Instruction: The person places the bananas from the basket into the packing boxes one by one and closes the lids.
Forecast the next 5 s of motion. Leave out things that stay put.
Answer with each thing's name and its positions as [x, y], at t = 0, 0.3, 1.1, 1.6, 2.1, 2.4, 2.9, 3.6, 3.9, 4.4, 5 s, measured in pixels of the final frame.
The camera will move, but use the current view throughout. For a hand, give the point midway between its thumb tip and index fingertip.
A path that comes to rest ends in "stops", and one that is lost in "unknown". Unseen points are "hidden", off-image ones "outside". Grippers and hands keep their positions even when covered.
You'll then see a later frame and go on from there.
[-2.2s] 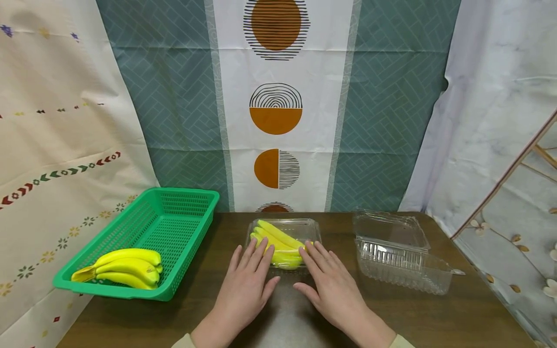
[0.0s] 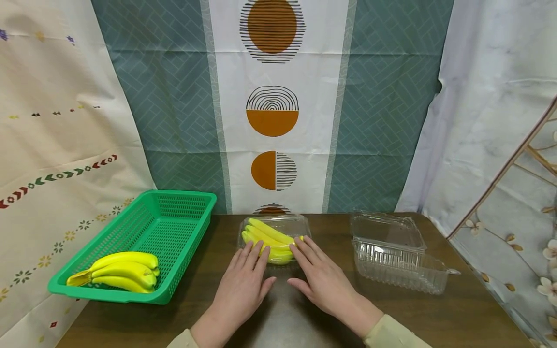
clear plastic box packed with bananas: [275, 239] [271, 237] [266, 232] [264, 228] [261, 225] [260, 224] [259, 221] [256, 219] [255, 219] [251, 217] [248, 217]
right hand: [287, 264] [284, 261] [277, 254] [274, 251] [271, 247] [269, 244] [267, 240] [265, 237] [263, 235] [260, 233] [256, 234]

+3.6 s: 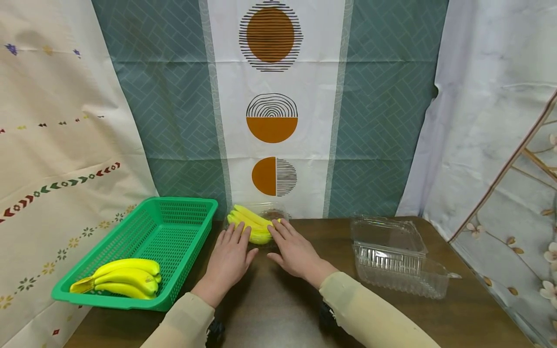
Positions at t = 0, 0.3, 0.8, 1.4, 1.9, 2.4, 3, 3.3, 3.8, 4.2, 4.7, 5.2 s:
left hand: [250, 240] [249, 239] [246, 236] [243, 235] [240, 235] [240, 235] [241, 235] [243, 235] [244, 235] [245, 237] [249, 239] [252, 242]

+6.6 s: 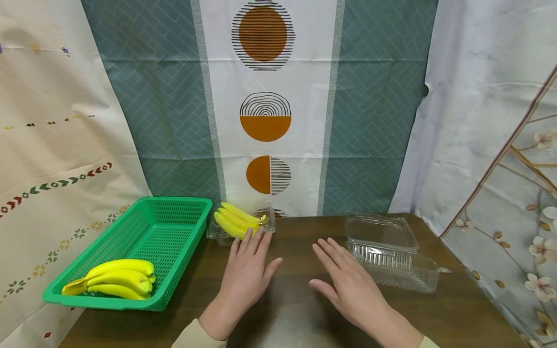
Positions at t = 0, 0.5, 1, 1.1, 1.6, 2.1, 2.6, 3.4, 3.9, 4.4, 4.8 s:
left hand: [273, 247] [282, 249] [292, 249] [294, 249] [304, 248] [320, 250] unknown
right hand: [309, 264] [321, 265] [338, 263] [341, 262] [352, 262] [362, 262] [374, 261] [392, 258] [398, 259] [406, 263] [407, 268]

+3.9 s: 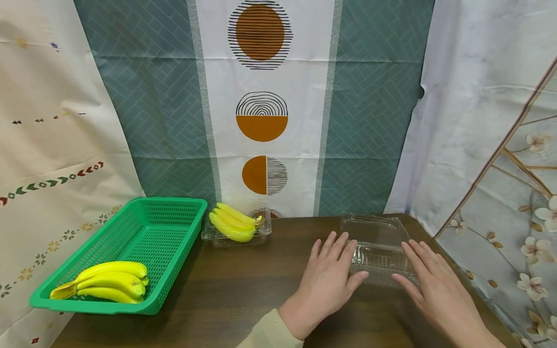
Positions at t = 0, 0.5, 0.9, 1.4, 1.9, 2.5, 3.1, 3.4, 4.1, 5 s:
empty clear plastic clamshell box: [380, 253] [381, 256] [382, 259] [382, 263] [383, 265] [384, 265] [383, 265] [380, 265] [371, 264] [357, 266]
right hand: [395, 260] [403, 264] [403, 268] [400, 274] [399, 279] [402, 282] [400, 281] [397, 281] [388, 280] [373, 279]

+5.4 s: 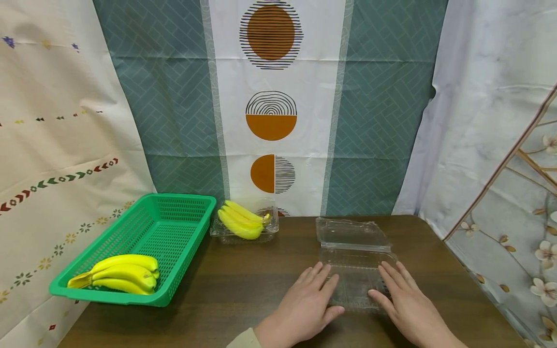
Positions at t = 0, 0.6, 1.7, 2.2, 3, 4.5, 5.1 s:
empty clear plastic clamshell box: [356, 264] [346, 264] [328, 261] [320, 260] [314, 258] stops
left hand: [339, 294] [329, 295] [312, 294] [303, 292] [296, 289] [293, 286] [292, 286]
right hand: [372, 280] [362, 281] [344, 277] [336, 276] [328, 274] [336, 275] [342, 276]

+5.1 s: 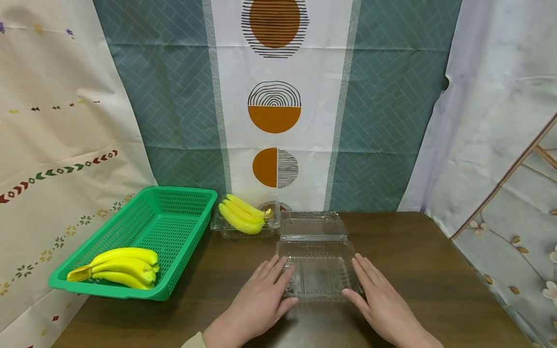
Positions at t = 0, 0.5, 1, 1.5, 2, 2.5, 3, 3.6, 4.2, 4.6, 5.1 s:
left hand: [294, 284] [294, 283] [292, 281] [282, 277] [267, 264] [251, 253] [233, 245] [213, 239] [186, 234] [169, 234] [154, 234]

